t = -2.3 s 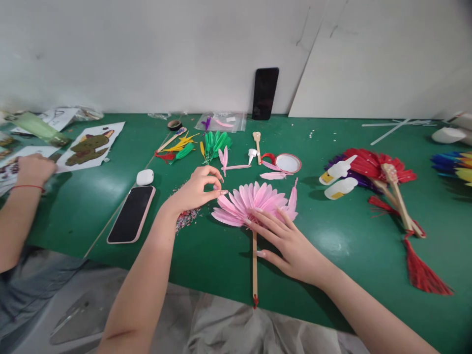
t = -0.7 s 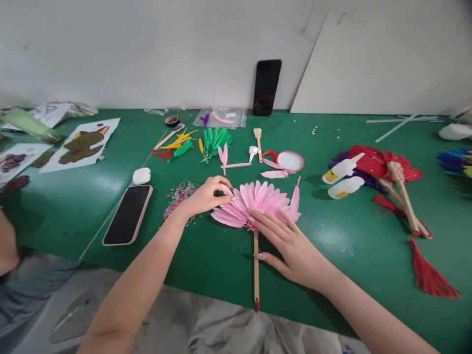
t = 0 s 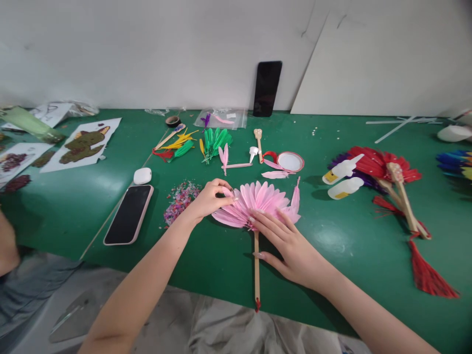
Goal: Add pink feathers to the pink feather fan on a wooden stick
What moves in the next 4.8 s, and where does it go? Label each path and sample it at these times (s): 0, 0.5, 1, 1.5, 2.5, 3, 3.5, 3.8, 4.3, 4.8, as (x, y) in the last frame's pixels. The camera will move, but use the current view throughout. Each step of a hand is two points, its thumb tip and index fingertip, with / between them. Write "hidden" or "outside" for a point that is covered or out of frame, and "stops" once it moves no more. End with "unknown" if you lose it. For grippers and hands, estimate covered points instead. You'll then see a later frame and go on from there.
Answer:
left hand: (238, 200)/(234, 202) (237, 198)/(234, 202) (240, 202)/(235, 205) (242, 202)/(236, 205) (246, 206)/(240, 209) (229, 191)/(228, 195) (231, 197)/(227, 202) (229, 198)/(226, 202) (220, 179)/(221, 186) (236, 175)/(238, 181)

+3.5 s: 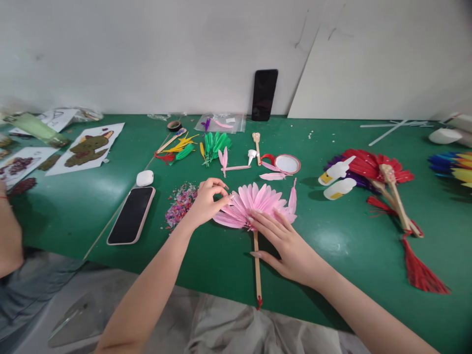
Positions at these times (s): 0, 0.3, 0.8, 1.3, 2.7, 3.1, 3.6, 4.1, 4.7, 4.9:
left hand: (230, 198)/(227, 202) (228, 199)/(225, 203) (219, 181)/(220, 187) (235, 177)/(237, 182) (219, 164)/(216, 162) stops
right hand: (256, 252)/(247, 221) (256, 252)/(247, 222) (256, 253)/(247, 222) (257, 254)/(249, 220) (305, 188)/(310, 182) (288, 181)/(294, 169) (298, 178)/(300, 164) (303, 174)/(304, 165) (304, 180)/(303, 173) (333, 171)/(343, 164)

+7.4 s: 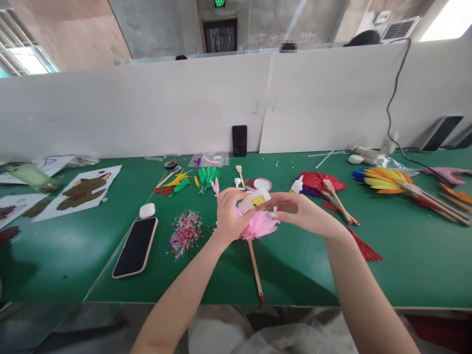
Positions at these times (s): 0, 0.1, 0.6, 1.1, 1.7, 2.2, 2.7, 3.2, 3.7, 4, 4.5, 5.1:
white glue bottle with yellow label: (254, 200) (255, 200) (265, 201) (268, 201) (259, 203) (252, 199) (253, 200) (252, 198) (254, 200) stops
left hand: (258, 206)/(250, 198) (258, 206)/(250, 198) (265, 213)/(260, 202) (268, 214)/(266, 202) (261, 204)/(266, 201) (252, 197)/(259, 204) (253, 198)/(260, 203) (254, 198)/(258, 199) (258, 201)/(262, 197) (258, 201)/(262, 197) (258, 201)/(262, 199) (259, 202)/(262, 201)
right hand: (269, 215)/(259, 197) (267, 211)/(257, 201) (272, 194)/(257, 189) (278, 192)/(257, 192) (272, 196)/(255, 198) (254, 220)/(252, 196) (256, 216)/(253, 197) (254, 231)/(252, 194) (253, 223)/(254, 197) stops

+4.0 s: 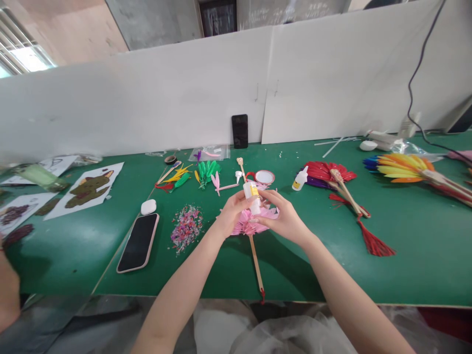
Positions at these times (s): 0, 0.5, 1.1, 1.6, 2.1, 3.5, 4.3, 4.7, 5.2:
right hand: (252, 219)/(253, 192) (253, 219)/(251, 193) (254, 217)/(252, 194) (258, 216)/(256, 193) (260, 213)/(253, 191) (260, 213)/(255, 189) (262, 211)/(253, 191) (263, 211)/(254, 190) (261, 214)/(256, 208)

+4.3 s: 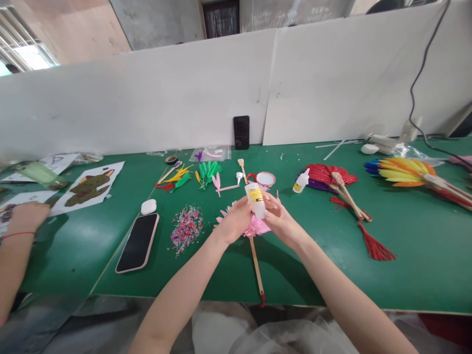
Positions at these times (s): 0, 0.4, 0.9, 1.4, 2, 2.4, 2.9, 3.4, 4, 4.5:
white glue bottle with yellow label: (256, 200) (258, 200) (258, 200) (258, 200) (259, 201) (265, 203) (250, 193) (247, 193) stops
left hand: (255, 203)/(265, 201) (254, 200)/(263, 198) (254, 196)/(263, 199) (254, 196)/(263, 196) (258, 198)/(267, 199) (261, 201)/(270, 201) (248, 194)/(257, 189) (252, 193)/(248, 184) (254, 195)/(250, 191) (250, 193)/(247, 192)
right hand: (264, 213)/(255, 193) (265, 213)/(256, 191) (263, 216)/(257, 210) (264, 212)/(257, 206) (260, 215)/(260, 205) (254, 218)/(257, 203) (252, 218)/(255, 197) (258, 207)/(258, 200) (260, 207)/(257, 201) (252, 211)/(253, 202)

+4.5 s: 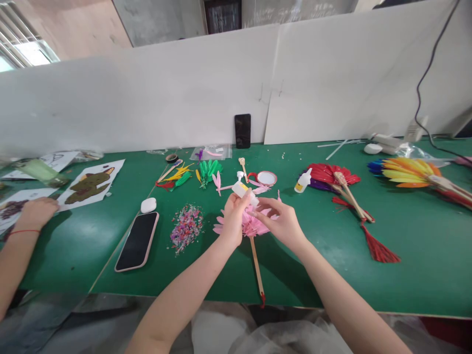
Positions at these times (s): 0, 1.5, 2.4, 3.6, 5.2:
white glue bottle with yellow label: (246, 194) (248, 196) (250, 196) (253, 200) (260, 204)
left hand: (251, 193)/(248, 191) (255, 195)/(250, 197) (257, 197)/(251, 198) (254, 196)/(260, 199) unknown
right hand: (253, 211)/(254, 202) (257, 210)/(255, 212) (253, 215)/(252, 218) (257, 226)/(250, 217) (259, 226)/(251, 226)

